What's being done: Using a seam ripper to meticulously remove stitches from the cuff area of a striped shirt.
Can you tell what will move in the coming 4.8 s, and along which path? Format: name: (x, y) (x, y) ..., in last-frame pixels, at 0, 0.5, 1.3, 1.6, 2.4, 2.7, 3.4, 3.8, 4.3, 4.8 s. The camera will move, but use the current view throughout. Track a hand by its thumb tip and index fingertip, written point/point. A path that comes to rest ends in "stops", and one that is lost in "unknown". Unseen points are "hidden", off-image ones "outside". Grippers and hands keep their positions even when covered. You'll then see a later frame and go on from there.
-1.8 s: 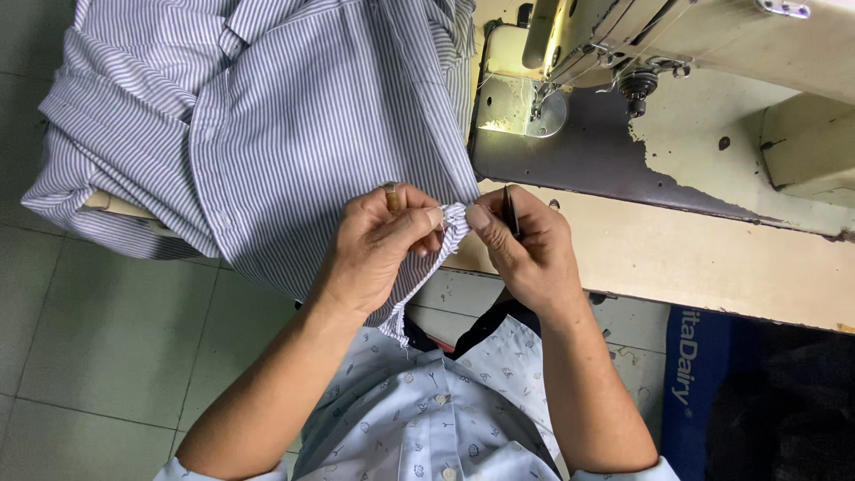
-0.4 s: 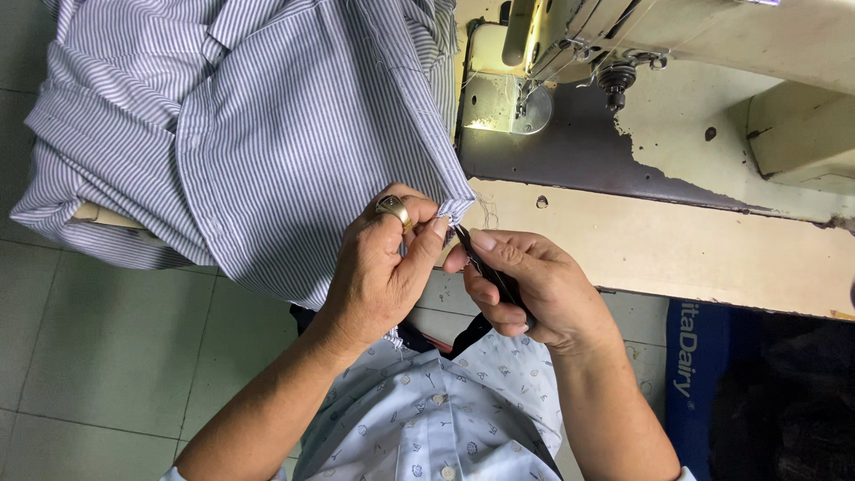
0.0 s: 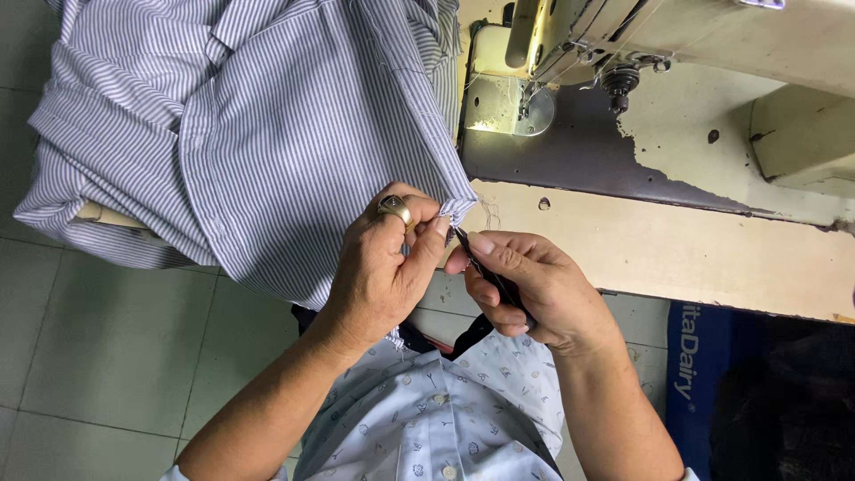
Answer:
black thread snips: (492, 277) (493, 273) (498, 255) (477, 235) (510, 210) (517, 211) (496, 277) (493, 278) (489, 273) (514, 213)
left hand: (442, 223)/(439, 242) (443, 229)/(442, 249) (427, 223)/(422, 241) (423, 225)/(422, 236) (457, 230)/(450, 228) (449, 222)/(450, 226) (445, 225)/(450, 235) (447, 230)/(451, 242) (447, 229)/(450, 244) (433, 234)/(435, 242)
right hand: (482, 245)/(462, 275) (476, 237)/(461, 271) (498, 227)/(469, 254) (444, 246)/(451, 257) (476, 209)/(469, 220) (485, 207)/(479, 221) (493, 236)/(468, 276) (485, 235)/(468, 279) (478, 234)/(463, 272) (502, 219)/(482, 234)

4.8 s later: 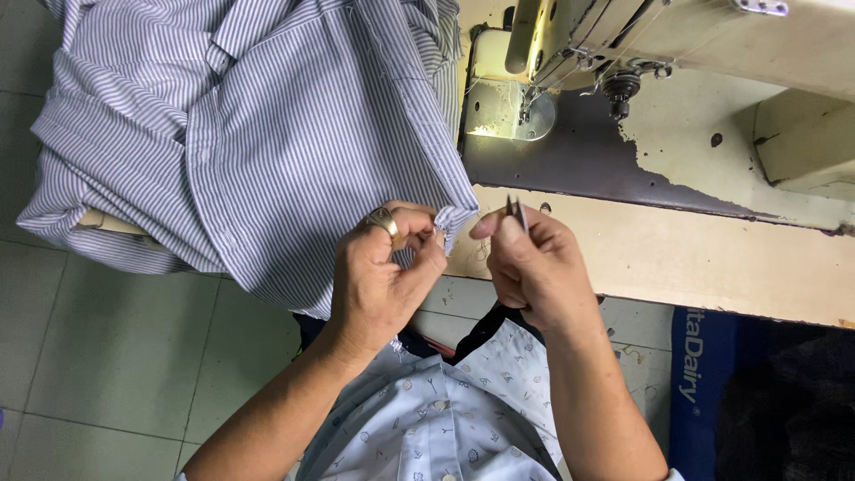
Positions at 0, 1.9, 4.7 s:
blue and white striped shirt: (263, 144) hidden (338, 126)
black thread snips: (516, 218) (628, 224) (626, 203)
right hand: (504, 224)/(484, 239) (602, 209)/(603, 226) (455, 274)/(428, 290)

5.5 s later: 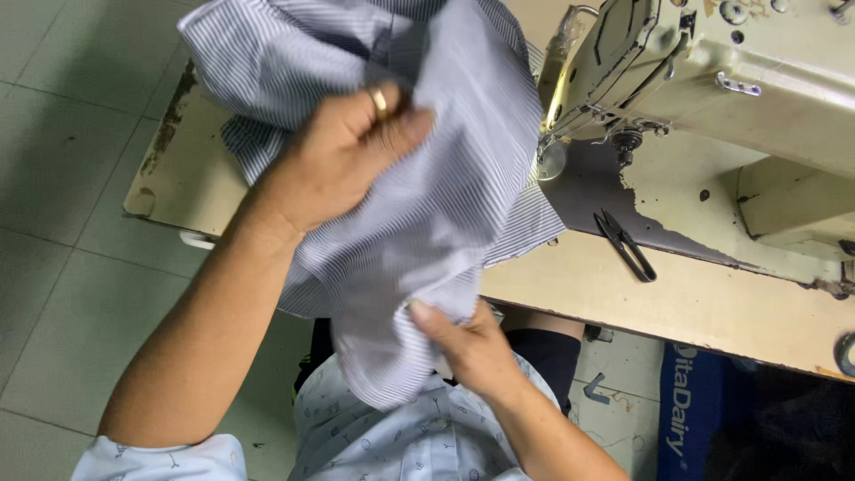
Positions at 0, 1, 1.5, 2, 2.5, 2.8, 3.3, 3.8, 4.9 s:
blue and white striped shirt: (407, 194) (344, 115) (335, 111) (377, 132) (379, 146) (383, 156) (419, 167) (409, 161) (381, 119)
left hand: (415, 115)/(372, 154) outside (442, 186)/(436, 163) (250, 129)/(224, 121) (480, 314)/(458, 313) (533, 378)/(540, 371) (388, 215)/(337, 136) (329, 134)/(326, 112) (382, 192)/(429, 134)
right hand: (426, 324)/(411, 318) (322, 273)/(333, 182) (515, 195)/(505, 169) (476, 226)/(560, 180) (479, 182)/(485, 147) (516, 289)/(525, 308) (448, 311)/(483, 283) (649, 305)/(653, 286) (585, 327)/(573, 322)

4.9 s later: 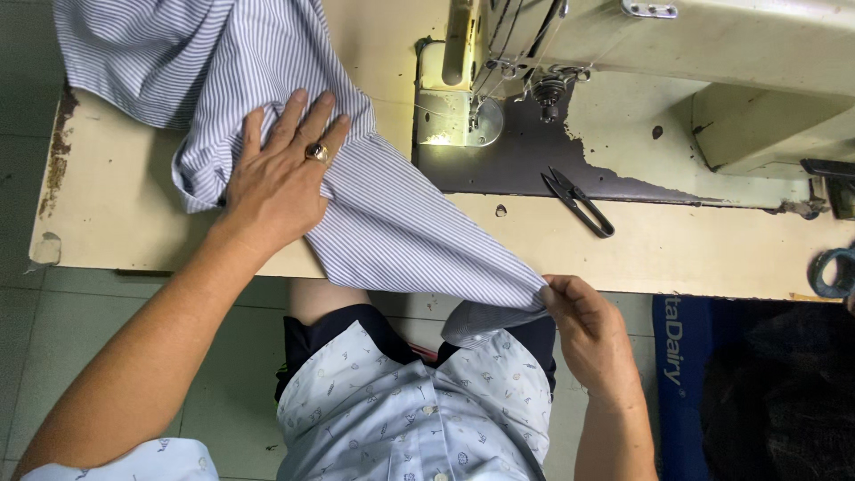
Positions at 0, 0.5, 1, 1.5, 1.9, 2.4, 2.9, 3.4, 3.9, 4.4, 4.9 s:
blue and white striped shirt: (287, 114) (280, 117) (310, 161) (344, 152) (311, 135) (344, 147) (349, 141) (339, 135) (318, 121) (300, 130) (306, 147)
black thread snips: (578, 203) (578, 203) (578, 203) (578, 203) (578, 203) (578, 203) (578, 203) (578, 203) (576, 188) (458, 214) (466, 285)
left hand: (311, 194)/(348, 121) (349, 146)/(371, 138) (266, 95)/(286, 71) (345, 47)/(367, 34) (410, 147)/(396, 117) (415, 159)/(410, 103) (409, 154)/(401, 102) (456, 255)/(462, 241) (424, 277)/(426, 267) (403, 263)/(410, 253) (430, 267)/(423, 264)
right hand: (549, 299)/(538, 294) (494, 317)/(500, 305) (548, 315)/(539, 320) (518, 335)/(519, 323) (523, 322)/(523, 306) (528, 324)/(526, 306) (522, 325)/(516, 301) (482, 318)/(489, 304) (570, 202)/(589, 187) (427, 229)/(439, 220) (423, 298)/(435, 301)

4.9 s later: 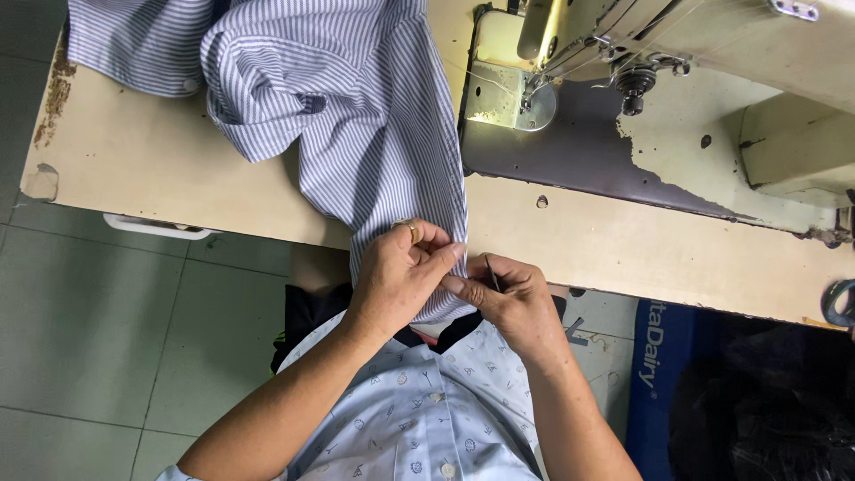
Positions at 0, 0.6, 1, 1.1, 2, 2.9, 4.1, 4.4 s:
blue and white striped shirt: (341, 107) (338, 111) (329, 111) stops
black thread snips: (493, 275) (499, 243) (493, 240) (492, 239) (489, 215) (494, 214) (456, 232) (450, 230)
left hand: (459, 253)/(449, 249) (442, 253)/(434, 246) (442, 250)/(439, 252) (438, 251)/(437, 252) (417, 242)/(412, 250) (424, 228)/(431, 230) stops
right hand: (446, 284)/(458, 288) (457, 241)/(455, 242) (451, 246)/(452, 244) (457, 233)/(451, 237) (444, 215)/(442, 235) (484, 228)/(494, 191) (452, 240)/(447, 222) (446, 237)/(443, 222)

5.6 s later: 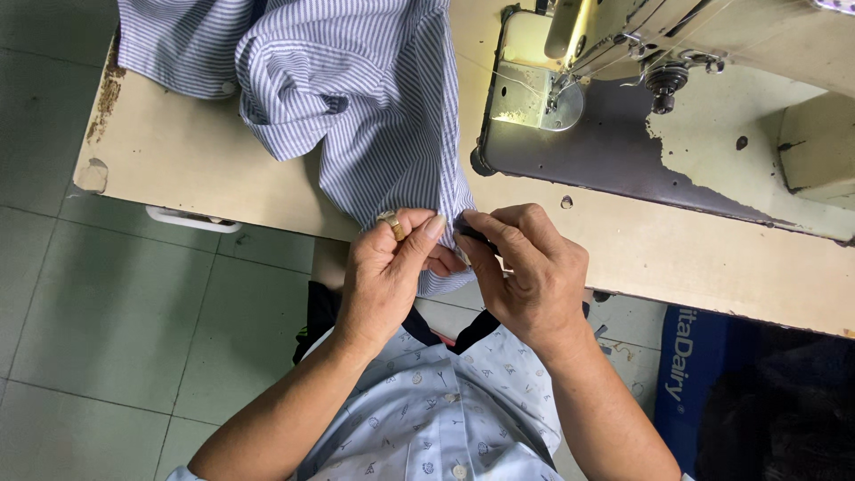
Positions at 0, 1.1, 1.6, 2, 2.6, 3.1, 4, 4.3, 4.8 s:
black thread snips: (474, 231) (505, 234) (512, 222) (488, 278) (481, 272) (481, 270) (491, 240) (501, 236) (507, 277)
left hand: (438, 226)/(453, 234) (442, 226)/(439, 219) (437, 235)/(438, 234) (440, 239)/(445, 241) (444, 248)/(444, 250) (443, 247)/(447, 252) (443, 235)/(446, 234) (448, 227)/(454, 225) (452, 235)/(455, 236)
right hand: (468, 236)/(465, 223) (459, 227)/(462, 229) (469, 223)/(473, 222) (484, 242)/(468, 286) (478, 240)/(459, 277) (472, 236)/(457, 271) (456, 238)/(465, 248) (470, 229)/(478, 239) (512, 243)/(476, 259)

